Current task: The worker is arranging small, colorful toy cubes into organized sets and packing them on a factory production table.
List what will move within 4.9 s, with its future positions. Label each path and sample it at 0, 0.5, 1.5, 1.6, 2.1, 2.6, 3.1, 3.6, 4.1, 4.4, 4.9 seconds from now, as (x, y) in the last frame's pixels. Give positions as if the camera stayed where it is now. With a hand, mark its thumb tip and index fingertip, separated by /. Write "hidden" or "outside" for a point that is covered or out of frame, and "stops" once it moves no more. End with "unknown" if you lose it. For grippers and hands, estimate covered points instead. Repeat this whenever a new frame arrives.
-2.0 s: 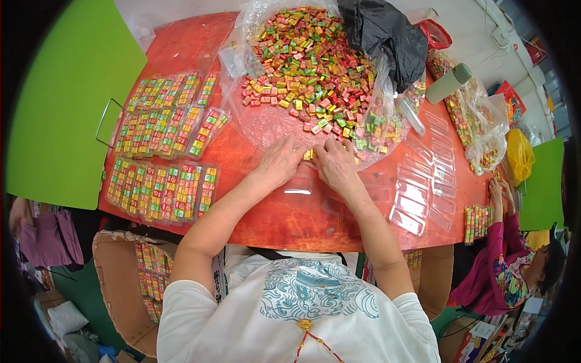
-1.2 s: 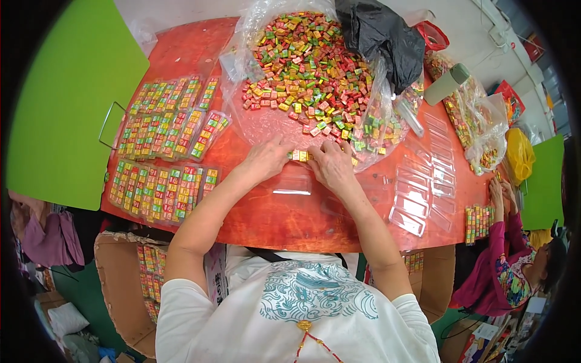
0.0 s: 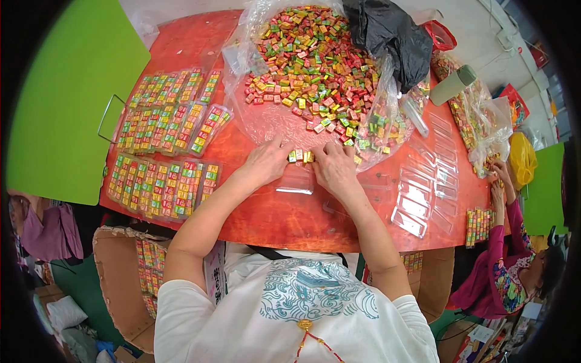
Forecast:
row of colorful toy cubes: (300, 156) (302, 154) (300, 148) (300, 148) (298, 149) (301, 148) (302, 149) (304, 149) (305, 149) (302, 150) (285, 181)
left hand: (284, 162)/(290, 147) (288, 162)/(293, 147) (288, 156)/(293, 142) (289, 159)/(294, 140) (274, 156)/(279, 141) (281, 157)/(285, 138) (283, 158)/(289, 137) (285, 159)/(289, 137) (289, 157)/(293, 142) (289, 157)/(292, 144) (270, 185)/(276, 168)
right hand: (314, 163)/(315, 153) (313, 161)/(316, 152) (309, 153)/(313, 145) (317, 156)/(320, 146) (318, 155)/(318, 145) (319, 154)/(319, 142) (319, 138)/(320, 128) (325, 149)/(324, 140) (316, 157)/(315, 143) (313, 156)/(312, 145) (296, 191)/(296, 174)

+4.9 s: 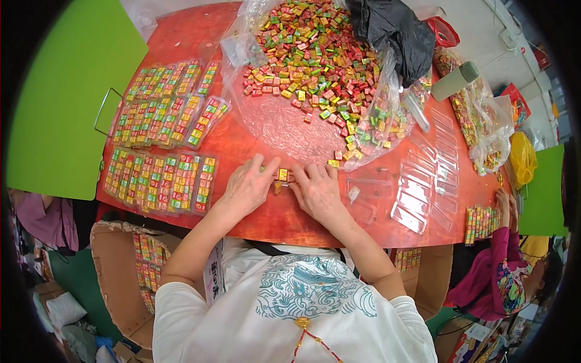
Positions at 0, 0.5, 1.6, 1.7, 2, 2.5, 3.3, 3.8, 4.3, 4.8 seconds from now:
clear plastic tray: (282, 180) (270, 176) (285, 173) (285, 173) (285, 172) (280, 171) (283, 171) (281, 170) (283, 170) (239, 124)
row of colorful toy cubes: (283, 174) (272, 173) (286, 172) (287, 172) (286, 171) (285, 170) (284, 170) (285, 170) (284, 171) (243, 126)
yellow toy cube: (278, 185) (278, 185) (278, 185) (278, 185) (278, 185) (283, 178) (291, 169) (287, 168) (284, 169) (248, 105)
left hand: (268, 178)/(275, 161) (252, 179)/(253, 161) (279, 192)/(283, 169) (279, 191)/(282, 168) (276, 188)/(280, 167) (276, 176)/(283, 158) (283, 180)/(289, 167) (285, 181)/(290, 167) (285, 185)/(293, 168) (244, 139)/(253, 115)
right hand: (294, 184)/(294, 167) (294, 185)/(293, 175) (292, 199)/(291, 184) (292, 196)/(292, 183) (294, 195)/(294, 183) (280, 206)/(279, 198) (304, 178)/(307, 172) (306, 176)/(309, 170) (308, 180)/(309, 169) (310, 180)/(311, 169)

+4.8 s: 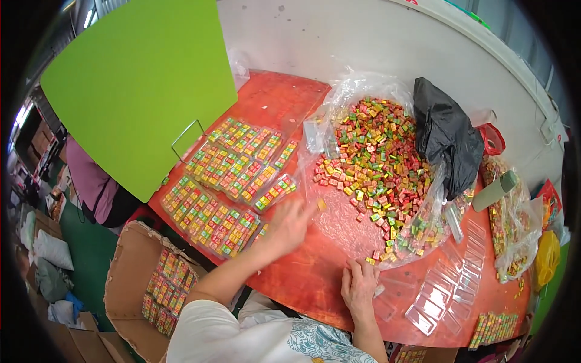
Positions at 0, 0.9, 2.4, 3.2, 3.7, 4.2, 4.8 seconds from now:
clear plastic tray: (304, 209) (284, 153) stops
row of colorful toy cubes: (304, 209) hidden (287, 155) stops
left hand: (302, 220)/(315, 203) (309, 152)/(306, 139) (353, 261)/(366, 248) (371, 239)/(378, 231) (336, 231)/(341, 213) (339, 233)/(342, 215) (341, 230)/(345, 214)
right hand: (346, 270)/(349, 261) (348, 270)/(350, 262) (395, 245)/(403, 238) (401, 253)/(404, 246) (379, 228)/(383, 222) (375, 189)/(375, 187) (370, 201)/(375, 200)

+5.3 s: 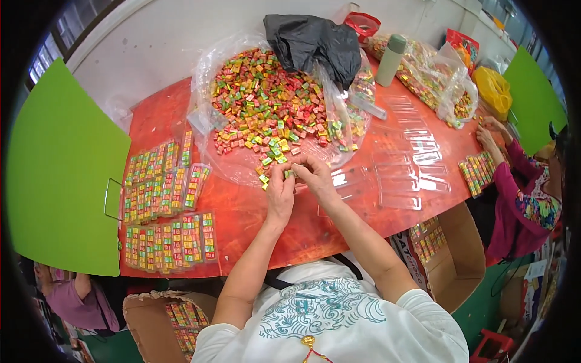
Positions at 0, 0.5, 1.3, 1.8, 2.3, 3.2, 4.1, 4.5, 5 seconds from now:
green wrapped toy cube: (290, 173) (309, 185) (296, 167) (352, 182) (376, 207) hidden hidden hidden hidden
left hand: (292, 174)/(292, 165) (302, 185)/(304, 178) (289, 166)/(295, 158) (325, 196)/(330, 184) (284, 177)/(293, 172) (265, 195)/(269, 181) (328, 238)/(333, 232) (322, 222)/(326, 209) (332, 206)/(336, 190)
right hand: (294, 164)/(292, 165) (318, 174)/(314, 174) (351, 173)/(337, 169) (359, 177)/(348, 174) (383, 197)/(376, 192) (363, 239)/(359, 241) (367, 273)/(365, 273) (354, 224)/(352, 211) (356, 203)/(352, 188)

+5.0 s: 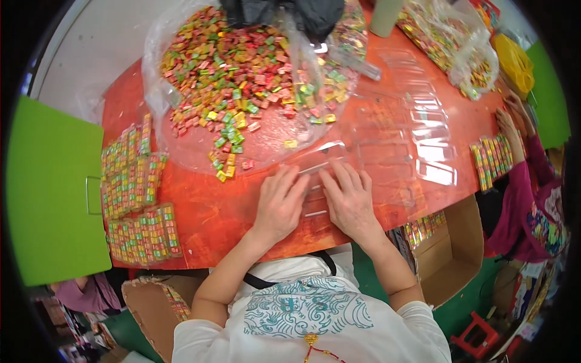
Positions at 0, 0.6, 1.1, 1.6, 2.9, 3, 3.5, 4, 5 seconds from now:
clear plastic tray: (314, 207) (313, 220) (313, 220) hidden hidden hidden hidden hidden hidden
group of colorful toy cubes: (226, 169) (226, 169) (229, 171) (231, 194) (224, 202) (226, 201) (228, 202) (231, 197) (256, 192)
left hand: (299, 194)/(305, 176) (223, 184)/(216, 166) (216, 172)/(212, 158) (220, 194)/(218, 177) (223, 212)/(214, 205) (225, 209)/(215, 198) (235, 211)/(223, 194) (234, 204)/(222, 192) (253, 201)/(246, 182)
right hand: (331, 190)/(325, 173) (286, 184)/(277, 171) (247, 170)/(242, 162) (259, 188)/(253, 177) (239, 208)/(233, 193) (244, 206)/(240, 194) (238, 203)/(233, 189) (238, 201)/(240, 189) (265, 203)/(259, 187)

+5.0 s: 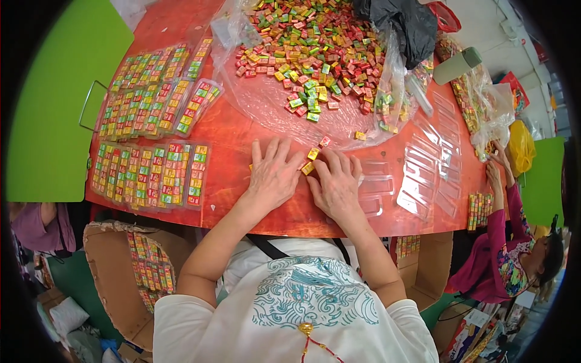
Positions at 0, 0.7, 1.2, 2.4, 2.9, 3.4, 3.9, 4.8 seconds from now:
clear plastic tray: hidden hidden (346, 217) (300, 214) (300, 214) (300, 214) (303, 213) (270, 192)
group of colorful toy cubes: (307, 165) (297, 162) (278, 164) (283, 162) (276, 161) (298, 208) (302, 211) (280, 187)
left hand: (297, 173)/(299, 152) (292, 171)/(291, 148) (252, 192)/(248, 155) (261, 178)/(262, 149) (266, 169)/(268, 156) (292, 216)/(302, 202) (290, 238)/(301, 201) (273, 208)/(277, 187)
right hand: (312, 178)/(315, 161) (315, 169)/(315, 153) (346, 212)/(345, 194) (308, 173)/(308, 152) (287, 168)/(287, 158) (314, 222)/(314, 205) (323, 223)/(323, 212) (330, 216)/(329, 209)

